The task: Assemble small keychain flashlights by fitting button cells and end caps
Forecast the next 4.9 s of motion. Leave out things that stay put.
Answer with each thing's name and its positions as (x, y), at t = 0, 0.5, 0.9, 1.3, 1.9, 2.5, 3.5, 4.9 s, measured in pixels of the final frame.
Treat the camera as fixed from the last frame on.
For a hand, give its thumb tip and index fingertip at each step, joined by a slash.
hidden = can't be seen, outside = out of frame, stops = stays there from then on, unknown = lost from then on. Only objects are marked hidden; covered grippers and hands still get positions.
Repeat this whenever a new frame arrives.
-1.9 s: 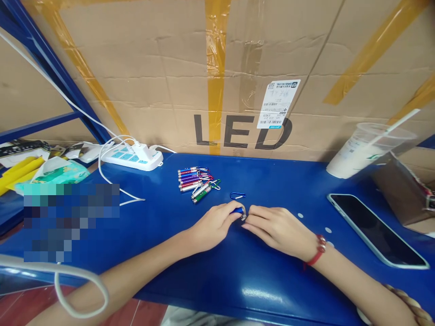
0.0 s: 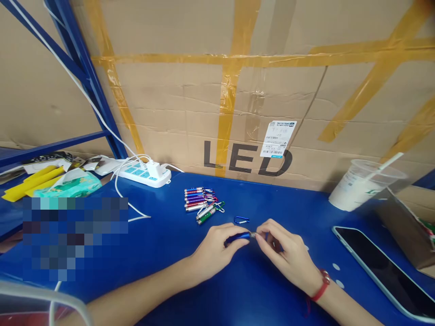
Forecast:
blue mini flashlight body: (239, 237) (240, 234) (243, 239) (245, 237) (244, 248) (244, 250) (249, 255) (247, 250)
small silver end cap: (253, 235) (254, 235) (253, 238) (253, 236) (251, 249) (253, 248) hidden (253, 250)
left hand: (247, 238)/(254, 236) (246, 237)/(251, 235) (245, 239)/(253, 241) (242, 237)/(250, 237) (247, 251)/(249, 254) (249, 251)/(252, 253) (252, 258)/(249, 252) (249, 254)/(251, 246)
right hand: (258, 235)/(257, 239) (262, 234)/(258, 233) (260, 237)/(257, 236) (259, 237)/(255, 237) (254, 244)/(253, 254) (256, 244)/(261, 265) (251, 247)/(259, 274) (253, 244)/(258, 270)

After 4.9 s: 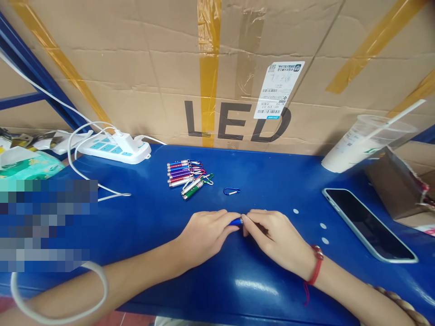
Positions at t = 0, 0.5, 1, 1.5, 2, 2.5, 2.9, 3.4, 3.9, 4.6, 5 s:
blue mini flashlight body: (235, 222) (234, 221) (233, 224) (239, 229) (238, 226) (232, 222) (231, 216) (233, 218) (228, 215) stops
small silver end cap: (242, 221) (240, 222) (241, 225) (242, 227) (243, 224) (243, 222) (240, 219) (241, 218) (240, 211) (242, 209) (243, 216)
left hand: (238, 226)/(240, 217) (232, 219)/(238, 222) (232, 224)/(232, 227) (233, 224)/(228, 240) (235, 224)/(233, 231) (237, 223)/(238, 223) (233, 217)/(237, 218) (235, 219)/(240, 218) stops
right hand: (242, 216)/(247, 239) (242, 225)/(247, 226) (244, 222)/(249, 232) (243, 223)/(244, 242) (244, 221)/(244, 238) (245, 220)/(246, 235) (240, 225)/(245, 234) (241, 219)/(250, 234) (243, 214)/(240, 207) (248, 210)/(243, 212) (248, 220)/(248, 223)

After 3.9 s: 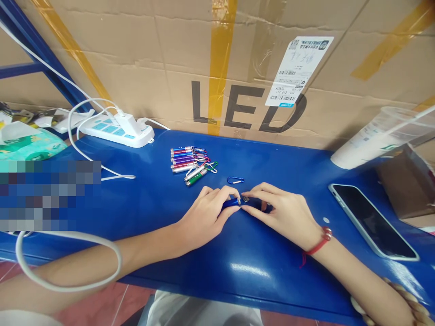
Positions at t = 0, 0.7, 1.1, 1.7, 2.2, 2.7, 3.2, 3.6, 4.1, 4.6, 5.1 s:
blue mini flashlight body: (231, 203) (231, 204) (232, 205) (237, 206) (237, 211) (235, 209) (238, 221) (239, 222) (239, 212) (240, 220) (242, 216)
small silver end cap: (243, 200) (246, 198) (248, 204) (247, 208) (244, 211) (246, 208) (245, 220) (243, 220) (245, 212) (245, 219) (247, 215)
left hand: (236, 206)/(238, 203) (238, 208)/(238, 203) (239, 208)/(241, 204) (242, 210)/(245, 206) (239, 212)/(239, 216) (241, 213)/(240, 213) (239, 222)/(237, 222) (239, 223)/(236, 222) (243, 215)/(240, 210) (243, 222)/(237, 218) (245, 220)/(240, 214)
right hand: (246, 202)/(244, 196) (251, 199)/(246, 201) (252, 208)/(253, 211) (251, 206)/(250, 210) (247, 211)/(245, 214) (250, 206)/(248, 210) (245, 216)/(248, 225) (237, 223)/(247, 227) (243, 221)/(250, 222) (243, 218)/(248, 233) (244, 207)/(255, 233)

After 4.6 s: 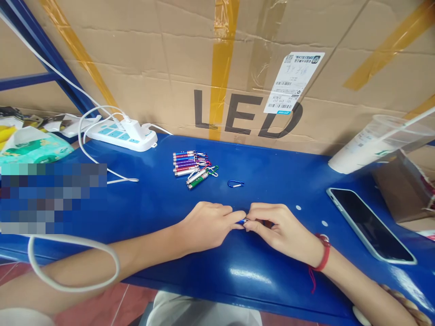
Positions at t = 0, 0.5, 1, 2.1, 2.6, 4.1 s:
left hand: (243, 224)/(238, 220) (245, 221)/(240, 216) (241, 217)/(242, 216) (241, 218)/(232, 219) (239, 219)/(232, 220) (238, 215)/(236, 211)
right hand: (243, 220)/(249, 235) (245, 209)/(255, 235) (245, 215)/(255, 228) (248, 217)/(252, 228) (248, 217)/(252, 224) (243, 210)/(254, 236)

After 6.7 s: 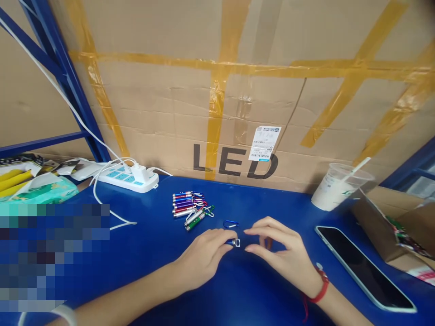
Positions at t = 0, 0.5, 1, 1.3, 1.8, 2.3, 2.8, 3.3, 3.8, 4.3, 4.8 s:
blue mini flashlight body: (230, 242) (234, 252) (235, 261) (234, 258) (230, 250) (233, 252) (237, 262) (236, 266) (235, 258) (236, 256) (229, 247)
small silver end cap: (237, 243) (241, 253) (240, 259) (238, 256) (237, 247) (240, 249) (244, 261) (240, 262) (240, 257) (239, 253) (236, 244)
left hand: (227, 242)/(238, 242) (233, 251)/(241, 256) (232, 260)/(236, 268) (231, 257)/(236, 262) (235, 250)/(239, 253) (236, 253)/(240, 265) (237, 263)/(240, 272) (234, 266)/(233, 271) (234, 259)/(238, 266) (230, 254)/(237, 251) (232, 249)/(238, 245)
right hand: (245, 246)/(243, 237) (247, 253)/(243, 255) (242, 251)/(241, 261) (237, 252)/(240, 259) (237, 245)/(240, 249) (239, 245)/(240, 252) (243, 256)/(247, 274) (232, 261)/(248, 287) (234, 254)/(246, 280) (235, 244)/(245, 276) (237, 241)/(239, 248)

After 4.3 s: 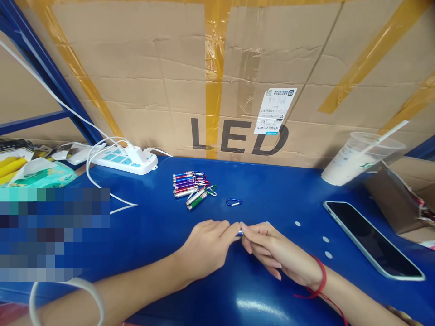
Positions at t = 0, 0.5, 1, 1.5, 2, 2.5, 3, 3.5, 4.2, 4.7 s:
blue mini flashlight body: (239, 234) (232, 225) (226, 222) (230, 223) (229, 221) (230, 224) (236, 226) (238, 232) (242, 244) (241, 236)
small silver end cap: (242, 232) (239, 222) (236, 220) (240, 220) (240, 219) (239, 222) (242, 226) (242, 232) hidden hidden
left hand: (233, 233)/(240, 229) (235, 227)/(241, 223) (233, 223)/(240, 219) (236, 224)/(242, 218) (237, 223)/(242, 221) (237, 226)/(240, 223) (235, 226)/(243, 225) (237, 236)/(242, 235) (232, 242)/(234, 245) (240, 237)/(239, 236)
right hand: (238, 223)/(249, 254) (240, 220)/(242, 226) (240, 221)/(237, 221) (242, 219)/(241, 219) (243, 219)/(241, 219) (242, 221)/(241, 220) (241, 225)/(244, 227) (238, 230)/(246, 234) (235, 241)/(245, 259) (238, 232)/(246, 253)

